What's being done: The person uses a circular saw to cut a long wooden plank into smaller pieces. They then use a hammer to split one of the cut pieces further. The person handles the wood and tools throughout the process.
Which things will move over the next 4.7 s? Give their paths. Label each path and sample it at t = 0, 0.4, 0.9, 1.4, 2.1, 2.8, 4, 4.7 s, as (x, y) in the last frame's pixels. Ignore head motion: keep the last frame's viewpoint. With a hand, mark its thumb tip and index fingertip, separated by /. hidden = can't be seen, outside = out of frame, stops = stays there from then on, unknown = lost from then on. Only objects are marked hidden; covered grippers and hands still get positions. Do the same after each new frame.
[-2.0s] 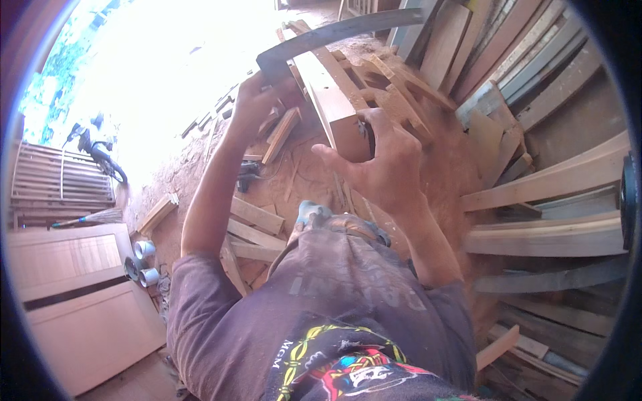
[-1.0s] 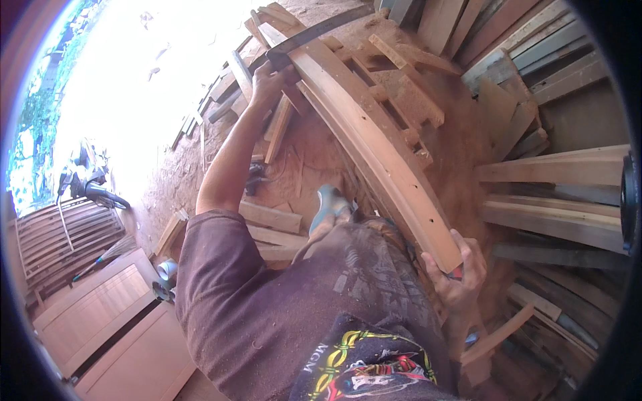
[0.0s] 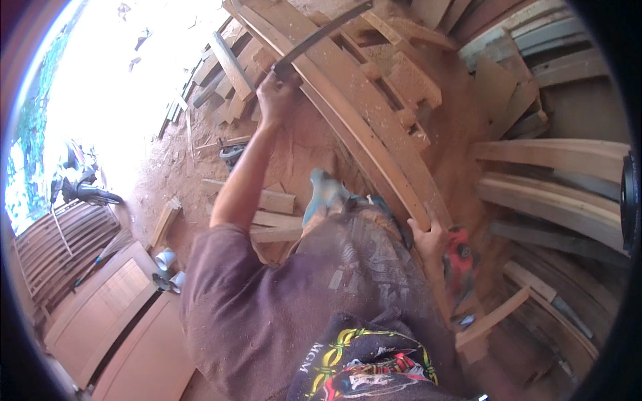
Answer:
long wooden plank: (341, 112) (348, 118) (351, 123) (333, 120) (333, 127) (357, 119) stops
metal try square with red handle: (311, 40) (332, 60) (352, 81) (334, 75) (337, 76) (258, 115) (320, 127) (320, 117)
red electric planer: (458, 263) (458, 263) (458, 263) (458, 263) (458, 263) (468, 252) (408, 190) (388, 158)
left hand: (294, 77)/(291, 71) (313, 93)/(310, 85) (330, 116)/(328, 108) (322, 116)/(318, 111) (309, 127)/(312, 118) (280, 141)/(278, 134) (336, 124)/(329, 132) (338, 114)/(329, 124)
right hand: (411, 222)/(426, 204) (407, 217)/(423, 198) (404, 212)/(418, 192) (393, 209)/(408, 188) (417, 228)/(443, 213) (486, 272)/(468, 265) (432, 200)/(430, 217) (408, 163)/(410, 184)

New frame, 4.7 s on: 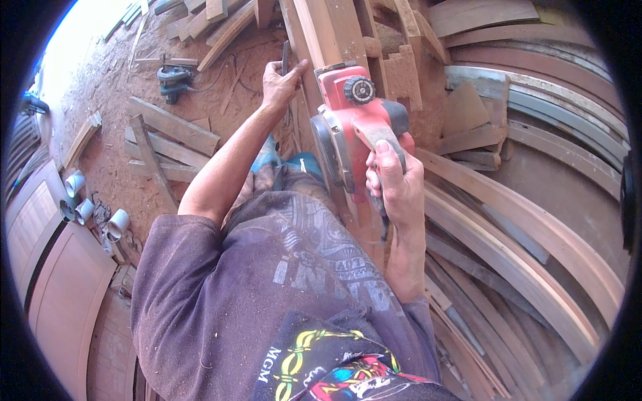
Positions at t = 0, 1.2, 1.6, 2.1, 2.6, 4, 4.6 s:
metal try square with red handle: (286, 57) (292, 60) (289, 71) (294, 70) (295, 70) (290, 68) (195, 93)
red electric planer: (359, 128) (328, 37) (318, 6) outside outside outside (400, 235)
left hand: (307, 61)/(290, 67) (311, 69)/(294, 69) (309, 79)/(293, 74) (314, 81)/(293, 77) (318, 83)/(293, 77) (314, 82)/(291, 77) (213, 85)/(213, 88)
right hand: (380, 142)/(371, 164) (360, 42)/(344, 68) (349, 7)/(338, 39) outside outside outside (413, 245)/(393, 247)

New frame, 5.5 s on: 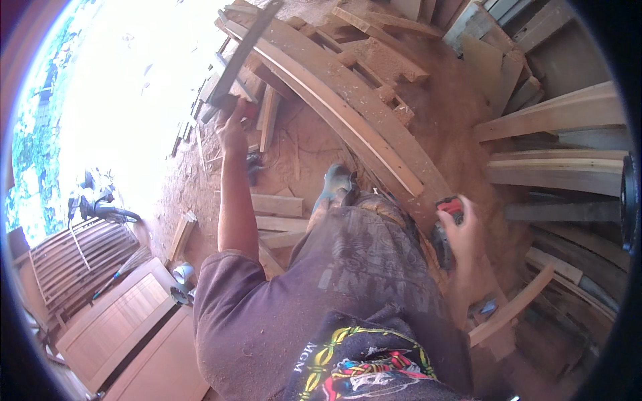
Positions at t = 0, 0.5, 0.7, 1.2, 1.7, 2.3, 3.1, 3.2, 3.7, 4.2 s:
long wooden plank: (329, 98) (335, 104) (333, 105) (325, 103) (317, 96) (349, 92) (337, 92) (344, 99) (312, 62) (316, 79)
metal try square with red handle: (236, 65) (274, 34) (274, 28) (254, 21) (246, 21) (218, 105) (261, 150) (263, 151) (254, 142) (365, 117)
left hand: (243, 99)/(239, 96) (270, 63)/(267, 59) (265, 59)/(263, 56) (250, 49)/(248, 46) (248, 41)/(245, 40) (232, 124)/(230, 125) (272, 177)/(270, 176) (274, 175)/(272, 174) (264, 168)/(263, 168) (328, 176)/(330, 167)
right hand: (441, 214)/(458, 200) (404, 205)/(419, 177) (398, 214)/(416, 181) (398, 225)/(416, 187) (407, 229)/(429, 200) (427, 195)/(410, 197) (389, 196)/(398, 174) (407, 200)/(413, 181) (369, 116)/(375, 93) (339, 187)/(348, 152)

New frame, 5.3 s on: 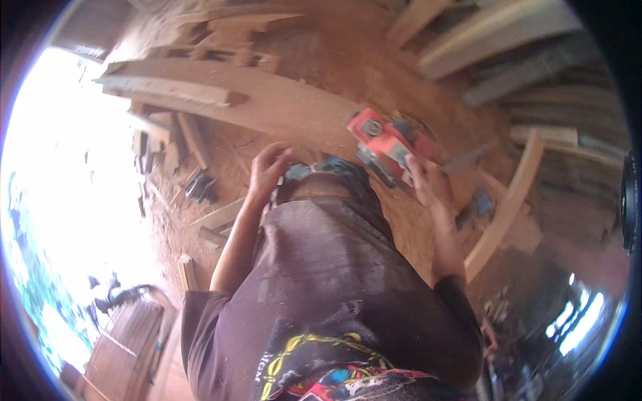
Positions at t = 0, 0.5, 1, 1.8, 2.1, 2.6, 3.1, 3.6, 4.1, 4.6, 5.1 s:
red electric planer: (391, 148) (407, 155) hidden hidden hidden hidden hidden hidden hidden (331, 166) (331, 166)
teal circular saw: (201, 186) (201, 186) (201, 186) (201, 186) (201, 186) (198, 183) (188, 192) (161, 194) (160, 206) (239, 134) (249, 155)
left hand: (290, 151)/(289, 146) (258, 182)/(261, 180) (244, 196)/(246, 196) (254, 189)/(255, 193) (245, 190)/(247, 193) (248, 191)/(250, 194) (251, 193)/(250, 194) (243, 214)/(248, 213) (259, 199)/(260, 197) (221, 175)/(221, 171) (216, 137)/(217, 125)
right hand: (414, 157)/(409, 166) (425, 140)/(434, 144) (217, 159)/(224, 153) (213, 187)/(212, 183) (215, 189)/(208, 180) (202, 185)/(203, 177) (194, 189)/(198, 182) (174, 190)/(175, 180) (174, 199)/(174, 176) (268, 151)/(280, 130) (255, 178)/(260, 163)

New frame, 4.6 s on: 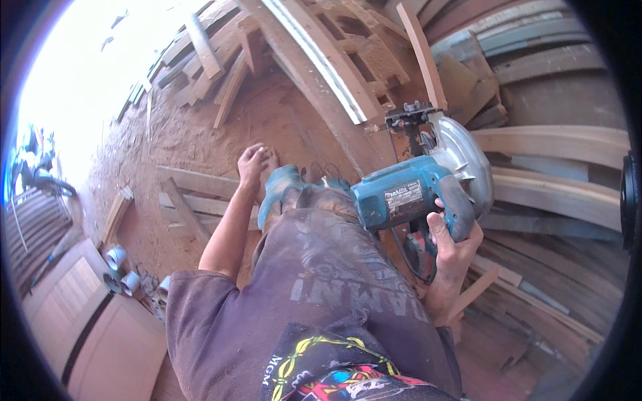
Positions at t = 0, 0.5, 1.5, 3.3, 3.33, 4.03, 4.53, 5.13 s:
teal circular saw: (426, 180) (374, 185) (356, 193) (362, 178) (362, 177) (353, 167) (347, 158) (341, 154)
left hand: (264, 150)/(265, 146) (341, 131)/(332, 114) (421, 189)/(428, 157) (376, 114)/(323, 92) (376, 113)/(322, 92) (366, 100)/(316, 86) (362, 94)/(310, 79) (356, 86)/(326, 82)
right hand: (432, 215)/(440, 203) (375, 212)/(384, 202) (358, 221)/(366, 201) (357, 214)/(364, 205) (356, 213)/(363, 204) (348, 200)/(355, 193) (338, 193)/(348, 186) (332, 185)/(338, 171)

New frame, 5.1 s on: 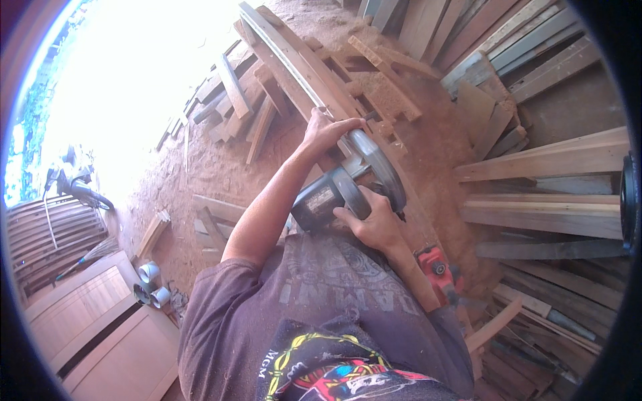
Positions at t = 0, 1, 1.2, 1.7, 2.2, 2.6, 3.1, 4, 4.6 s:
teal circular saw: (349, 183) (341, 176) (341, 174) (337, 166) (334, 162) (331, 157) (325, 149) (314, 135) (309, 126)
left hand: (362, 122)/(338, 119) (354, 114)/(318, 107) (353, 111)/(316, 105) (349, 107)/(313, 102) (345, 102)/(308, 95) (341, 98)/(306, 92) (338, 91)/(305, 89) (328, 79)/(311, 86) (318, 69)/(308, 80)
right hand: (338, 210)/(345, 198) (330, 199)/(337, 188) (328, 195)/(334, 183) (324, 189)/(330, 175) (318, 183)/(328, 172) (317, 177)/(324, 165) (313, 170)/(319, 158) (296, 156)/(306, 141) (285, 146)/(297, 129)

